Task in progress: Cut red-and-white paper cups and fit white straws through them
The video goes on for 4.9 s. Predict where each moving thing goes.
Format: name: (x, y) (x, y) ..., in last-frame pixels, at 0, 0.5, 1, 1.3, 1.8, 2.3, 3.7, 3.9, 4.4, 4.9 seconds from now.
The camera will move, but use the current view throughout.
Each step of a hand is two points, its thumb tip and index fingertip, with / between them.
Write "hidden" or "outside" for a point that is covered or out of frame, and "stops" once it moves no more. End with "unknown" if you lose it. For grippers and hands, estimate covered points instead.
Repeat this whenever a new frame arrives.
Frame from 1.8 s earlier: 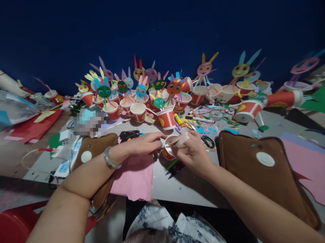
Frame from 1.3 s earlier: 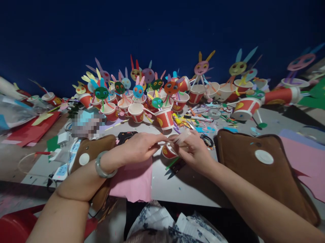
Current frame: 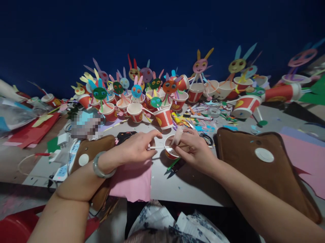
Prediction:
red-and-white paper cup: (172, 148) (172, 148) (173, 147) (174, 144) (174, 146) (175, 146) (179, 148) (180, 147) (179, 152) (180, 152)
white bendy straws: (177, 138) (177, 137) (179, 135) (182, 133) (180, 134) (180, 134) (184, 136) (185, 137) (186, 140) (189, 141)
left hand: (155, 149)/(162, 137) (155, 145)/(159, 149) (158, 147)/(162, 136) (162, 143)/(160, 138) (167, 148)/(164, 148) (170, 140)/(163, 137) (180, 159)/(180, 142) (178, 161)/(178, 137) (181, 164)/(181, 145) (178, 165)/(179, 148)
right hand: (175, 144)/(172, 148) (176, 144)/(170, 144) (176, 143)/(170, 142) (177, 139)/(172, 139) (177, 139)/(172, 140) (179, 139)/(174, 139) (183, 141)/(178, 143) (184, 140)/(179, 143) (183, 144)/(179, 148) (184, 145)/(180, 149)

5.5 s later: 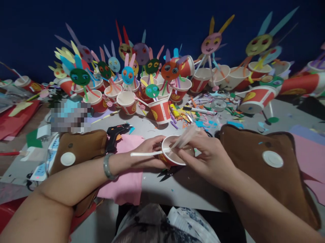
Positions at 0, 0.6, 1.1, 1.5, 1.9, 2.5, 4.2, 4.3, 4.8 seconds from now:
red-and-white paper cup: (173, 152) (172, 157) (172, 157) (171, 157) (168, 141) (165, 140) hidden (165, 140) (179, 162)
white bendy straws: (184, 139) (185, 135) (182, 136) (179, 141) (168, 120) (165, 115) (159, 108) (158, 109) (187, 138)
left hand: (176, 166)/(177, 144) (180, 179)/(185, 162) (175, 179)/(175, 160) (177, 179)/(182, 149) (174, 158)/(174, 135) (171, 153)/(171, 131) unknown
right hand: (181, 145)/(174, 150) (178, 142)/(174, 146) (176, 146)/(172, 149) (175, 150)/(168, 153) (206, 139)/(267, 100) (190, 124)/(185, 129) (185, 128)/(172, 127) (195, 120)/(182, 115) (184, 147)/(183, 122)

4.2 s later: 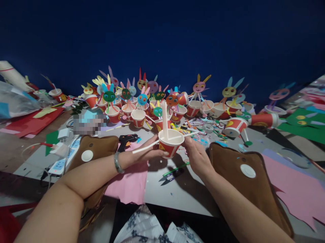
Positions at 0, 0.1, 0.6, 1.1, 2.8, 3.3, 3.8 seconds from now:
red-and-white paper cup: hidden (170, 143) (178, 162) (179, 162) (176, 160) (177, 157) (176, 155)
white bendy straws: (166, 124) (166, 124) (184, 143) (196, 149) (191, 150) (190, 148) (196, 146)
right hand: (183, 138)/(173, 138) (189, 134)/(181, 130) (183, 148)/(182, 134) (186, 152)/(188, 155) (184, 152)/(186, 158) (183, 151)/(186, 158) (187, 147)/(186, 152)

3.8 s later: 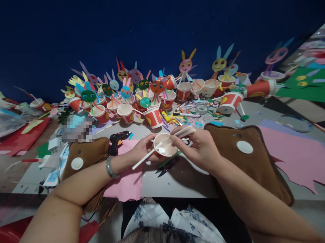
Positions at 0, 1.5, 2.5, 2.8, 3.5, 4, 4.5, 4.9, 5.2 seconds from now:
red-and-white paper cup: (165, 146) (164, 146) (163, 143) (164, 146) (162, 142) (162, 143) (159, 153) (155, 167) (153, 166)
white bendy straws: (182, 133) (183, 145) (183, 129) (175, 133) (190, 123) (189, 123) (174, 136) (169, 141) (168, 137)
left hand: (166, 161)/(164, 140) (165, 162)/(162, 137) (162, 156)/(165, 137) (162, 158)/(165, 143) (161, 153)/(164, 133) (161, 155)/(166, 136) (150, 138)/(157, 133) (160, 155)/(165, 155) (161, 151)/(160, 158)
right hand: (173, 136)/(173, 141) (175, 147)/(171, 146) (178, 128)/(179, 130) (170, 135)/(173, 143) (186, 121)/(187, 122) (187, 119)/(187, 122) (170, 133)/(171, 136) (165, 139)/(167, 141) (165, 134)/(166, 134)

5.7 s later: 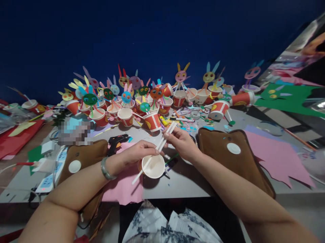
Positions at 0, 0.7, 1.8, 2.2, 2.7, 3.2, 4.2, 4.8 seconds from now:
white bendy straws: (164, 139) (163, 139) (160, 136) (158, 135) (155, 134) (151, 131) stops
clear tape roll: (194, 115) (194, 115) (194, 115) (194, 115) (196, 117) (179, 119) (160, 141) (159, 139)
right hand: (164, 134)/(162, 133) (157, 144)/(160, 146) (156, 144)/(157, 144) (168, 130)/(169, 130) (194, 119)/(195, 115) (181, 121)/(182, 120) (170, 140)/(168, 136) (167, 141)/(167, 142)

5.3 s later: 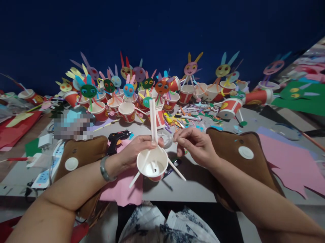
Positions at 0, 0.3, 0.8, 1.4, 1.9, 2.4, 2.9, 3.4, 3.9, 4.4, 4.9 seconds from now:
red-and-white paper cup: (153, 163) (152, 163) (159, 174) (155, 170) (151, 161) (150, 160) (150, 161) (152, 163) (155, 166) (157, 170) (157, 170)
white bendy straws: (154, 126) (155, 126) (172, 145) (165, 135) (159, 127) (153, 122) (149, 125) (150, 128) (155, 136) (158, 139) (158, 138)
clear tape roll: (165, 139) (166, 138) (175, 147) (169, 139) (165, 136) (164, 129) (162, 127) (162, 129) (166, 133) (171, 137) (170, 137)
black thread snips: (171, 167) (171, 167) (171, 167) (171, 167) (171, 167) (171, 167) (187, 124) (184, 125) (176, 132) (175, 133) (178, 130)
left hand: (159, 145)/(161, 146) (161, 144)/(161, 145) (167, 163)/(172, 163) (166, 155)/(168, 156) (161, 146)/(162, 147) (157, 144)/(159, 144) (153, 145)/(158, 145) (156, 148)/(161, 147) (160, 154)/(164, 151) (162, 157)/(167, 156) (162, 156)/(166, 155)
right hand: (179, 139)/(181, 141) (182, 140)/(184, 142) (177, 133)/(184, 138) (177, 133)/(179, 136) (179, 128)/(182, 132) (178, 167)/(177, 169) (190, 120)/(192, 126) (183, 125)/(181, 135) (176, 128)/(179, 145) (176, 131)/(178, 147) (179, 128)/(183, 142)

